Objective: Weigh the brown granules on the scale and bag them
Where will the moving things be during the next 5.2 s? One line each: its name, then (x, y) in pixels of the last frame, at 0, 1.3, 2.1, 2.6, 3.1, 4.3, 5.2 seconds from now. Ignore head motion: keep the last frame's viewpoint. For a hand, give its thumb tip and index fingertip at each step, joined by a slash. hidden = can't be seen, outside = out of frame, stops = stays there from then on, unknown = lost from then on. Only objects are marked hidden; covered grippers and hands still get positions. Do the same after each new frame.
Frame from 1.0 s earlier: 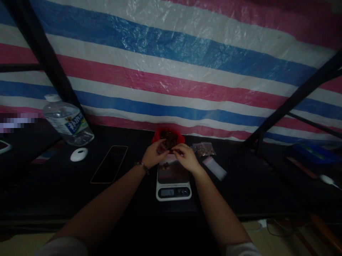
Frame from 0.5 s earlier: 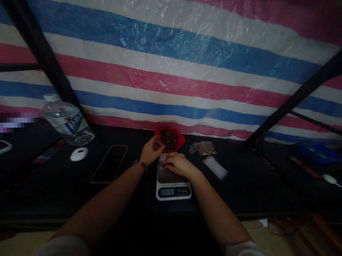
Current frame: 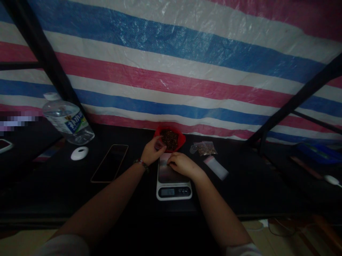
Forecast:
small clear zip bag: (160, 144) (163, 148) (166, 153) (171, 150) (173, 152) (174, 156) (174, 158)
left hand: (165, 147)/(163, 137) (169, 153)/(168, 139) (171, 157)/(170, 141) (171, 157)/(174, 150) (172, 159)/(171, 156) (168, 149)/(167, 149) (170, 151)/(169, 151)
right hand: (171, 165)/(167, 166) (177, 168)/(172, 168) (166, 161)/(164, 159) (180, 146)/(178, 148) (177, 148)/(174, 150) stops

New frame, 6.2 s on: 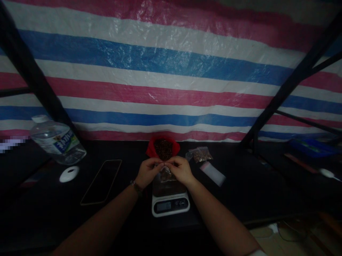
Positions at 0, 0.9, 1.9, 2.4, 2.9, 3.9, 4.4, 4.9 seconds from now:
small clear zip bag: (166, 173) (166, 167) (198, 152) (203, 154) stops
small clear plastic cup: (189, 156) (189, 156) (189, 156) (188, 154) (178, 142) (183, 139) (167, 142) hidden
left hand: (164, 165)/(163, 165) (162, 164)/(163, 165) (150, 152)/(153, 158) (155, 154)/(157, 152) (154, 153)/(155, 149) (152, 153)/(153, 148) (148, 152)/(151, 149) (159, 160)/(158, 149)
right hand: (165, 163)/(165, 165) (165, 164)/(164, 164) (202, 147)/(205, 143) (186, 157)/(186, 151) (178, 145)/(178, 142) (184, 142)/(182, 140) (165, 143)/(164, 139) (170, 154)/(164, 152)

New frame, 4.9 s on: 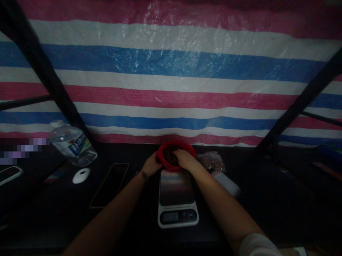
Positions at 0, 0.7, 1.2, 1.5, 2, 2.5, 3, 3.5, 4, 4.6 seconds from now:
small clear plastic cup: hidden hidden (173, 152) (176, 153) (175, 153) (174, 152) (174, 151) (183, 167) (182, 175) (184, 175)
left hand: (166, 164)/(165, 153) (163, 156)/(165, 150) (160, 156)/(161, 154) (163, 158)/(161, 151) (163, 158)/(165, 155) (163, 158)/(164, 157) (159, 157)/(159, 157) (148, 154)/(151, 146) (180, 149)/(176, 149) (177, 152)/(173, 149)
right hand: (177, 159)/(172, 156) (171, 159)/(167, 155) (173, 157)/(172, 150) (175, 158)/(174, 153) (170, 159)/(168, 155) (170, 160)/(166, 154) (172, 156)/(171, 149) (181, 177)/(178, 166) (193, 157)/(194, 161) (184, 180)/(181, 168)

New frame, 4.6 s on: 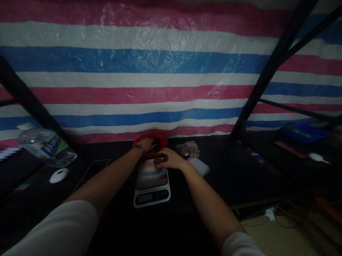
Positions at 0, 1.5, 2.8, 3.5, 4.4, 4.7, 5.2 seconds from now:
left hand: (157, 145)/(153, 143) (152, 159)/(149, 163) (142, 152)/(150, 155) (133, 146)/(145, 149) (125, 163)/(126, 161) (126, 162)/(128, 162) (145, 159)/(153, 159)
right hand: (158, 167)/(156, 157) (169, 146)/(168, 151) stops

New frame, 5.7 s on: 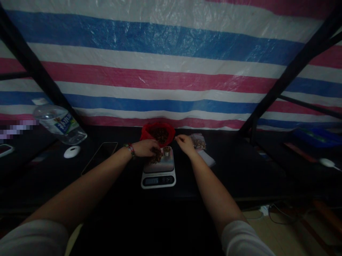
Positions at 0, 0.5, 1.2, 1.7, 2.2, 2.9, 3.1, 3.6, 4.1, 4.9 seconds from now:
small clear zip bag: hidden hidden hidden hidden (198, 154) (193, 143) (160, 135) (151, 128) (147, 136) (149, 138)
left hand: (156, 154)/(160, 155) (156, 153)/(158, 154) (161, 134)/(162, 133) (154, 130)/(157, 129) (150, 142)/(155, 139) (148, 139)/(153, 135) (149, 142)/(150, 132) (144, 135)/(145, 136) (150, 142)/(150, 145) (149, 144)/(153, 147)
right hand: (176, 138)/(175, 141) (176, 138)/(175, 142) (175, 138)/(174, 142) (178, 137)/(179, 143) (198, 159)/(197, 159) (197, 142)/(196, 141) (168, 135)/(168, 135) (150, 137)/(148, 134) (150, 145)/(147, 142) (151, 147)/(148, 143)

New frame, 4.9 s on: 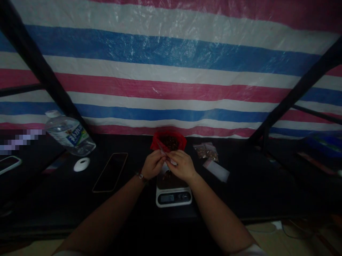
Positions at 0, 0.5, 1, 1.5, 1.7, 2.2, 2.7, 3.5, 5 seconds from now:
small clear zip bag: (164, 151) (165, 153) (167, 157) (164, 161) (166, 161) (162, 156) (167, 161) (169, 160) (157, 150)
small clear plastic cup: (181, 163) (181, 163) (181, 163) (181, 163) (181, 163) (181, 163) (180, 158) (176, 159) (187, 155)
left hand: (165, 158)/(168, 160) (166, 158)/(169, 160) (167, 158)/(165, 163) (170, 168)/(167, 160) (169, 167)/(170, 150) (167, 161)/(167, 149) (171, 166)/(170, 154) (174, 166)/(172, 154) (162, 154)/(158, 141)
right hand: (167, 160)/(164, 155) (168, 159)/(165, 155) (173, 155)/(170, 154) (168, 159)/(164, 154) (165, 163)/(165, 155) (183, 156)/(180, 143) (178, 164)/(175, 154) (175, 163)/(172, 151) (161, 183)/(161, 172)

